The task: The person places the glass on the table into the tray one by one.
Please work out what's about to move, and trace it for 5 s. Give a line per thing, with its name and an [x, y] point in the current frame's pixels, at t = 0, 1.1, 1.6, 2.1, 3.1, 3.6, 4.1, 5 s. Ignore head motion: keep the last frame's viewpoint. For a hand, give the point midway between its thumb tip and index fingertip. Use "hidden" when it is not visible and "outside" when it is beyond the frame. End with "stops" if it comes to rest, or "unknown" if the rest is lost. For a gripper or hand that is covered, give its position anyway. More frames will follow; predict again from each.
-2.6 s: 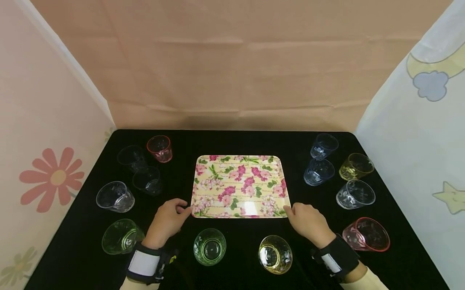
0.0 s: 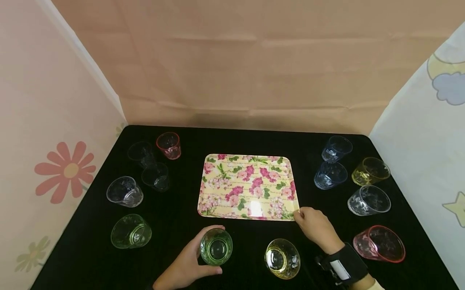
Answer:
green glass: [217, 246] [212, 181] [210, 163] [208, 159] [214, 155] stops
left hand: [225, 249] [220, 182] [217, 163] [213, 159] [218, 154] [209, 150] [195, 143] [256, 211]

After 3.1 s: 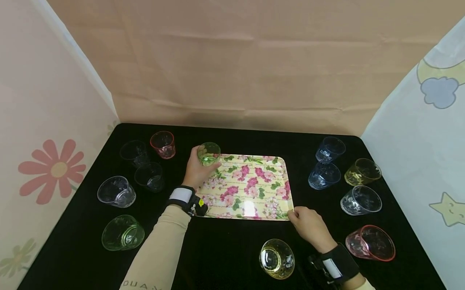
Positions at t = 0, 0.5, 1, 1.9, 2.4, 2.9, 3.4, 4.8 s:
yellow glass: [277, 259] [277, 259] [277, 259] [277, 259] [277, 259] [277, 259] [277, 260] [251, 218]
left hand: [213, 154] [205, 150] [191, 143] [253, 212] [266, 240] [276, 253] [283, 261] [258, 222]

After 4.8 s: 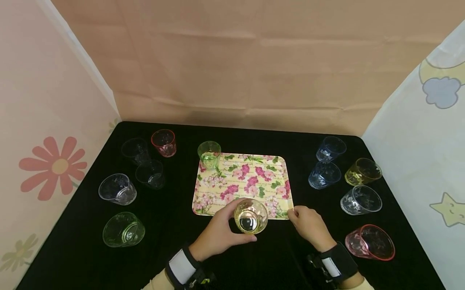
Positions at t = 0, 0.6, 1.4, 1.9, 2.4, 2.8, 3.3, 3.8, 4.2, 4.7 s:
yellow glass: [251, 217] [219, 188] [206, 177] stops
left hand: [258, 220] [225, 190] [210, 178] [210, 177] [209, 176] [209, 175] [207, 175] [198, 174] [179, 176] [135, 192]

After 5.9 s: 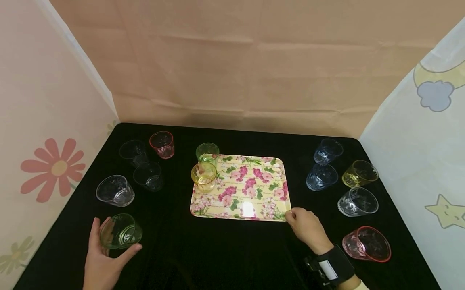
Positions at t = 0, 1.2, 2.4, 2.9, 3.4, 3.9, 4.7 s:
green glass: [121, 231] [132, 224] [188, 200] [192, 198] [196, 200] stops
left hand: [114, 233] [136, 222] [192, 201] [198, 199] [201, 200] stops

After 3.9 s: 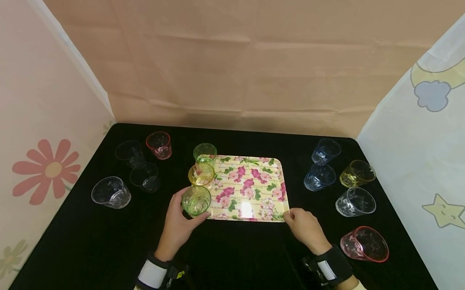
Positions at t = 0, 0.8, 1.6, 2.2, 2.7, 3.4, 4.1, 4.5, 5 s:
left hand: [201, 201] [202, 200] [169, 181] [188, 178] [192, 184] stops
right hand: [295, 223] [294, 222] [295, 223] [294, 223] [294, 222] [292, 222] [339, 212] [386, 218] [380, 234]

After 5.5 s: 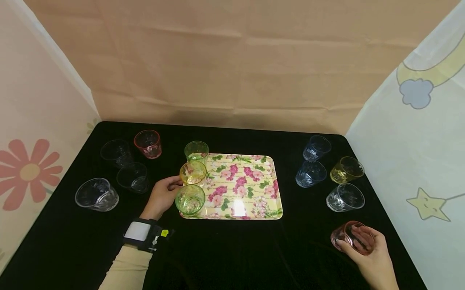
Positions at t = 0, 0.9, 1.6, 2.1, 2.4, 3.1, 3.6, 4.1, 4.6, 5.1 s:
red glass: [353, 238] [337, 213] [291, 182] [257, 170] [240, 165] [224, 163] [220, 159] [219, 155] stops
right hand: [359, 235] [341, 210] [290, 182] [255, 172] [238, 166] [223, 164] [220, 160] [220, 157] [220, 155] [223, 151]

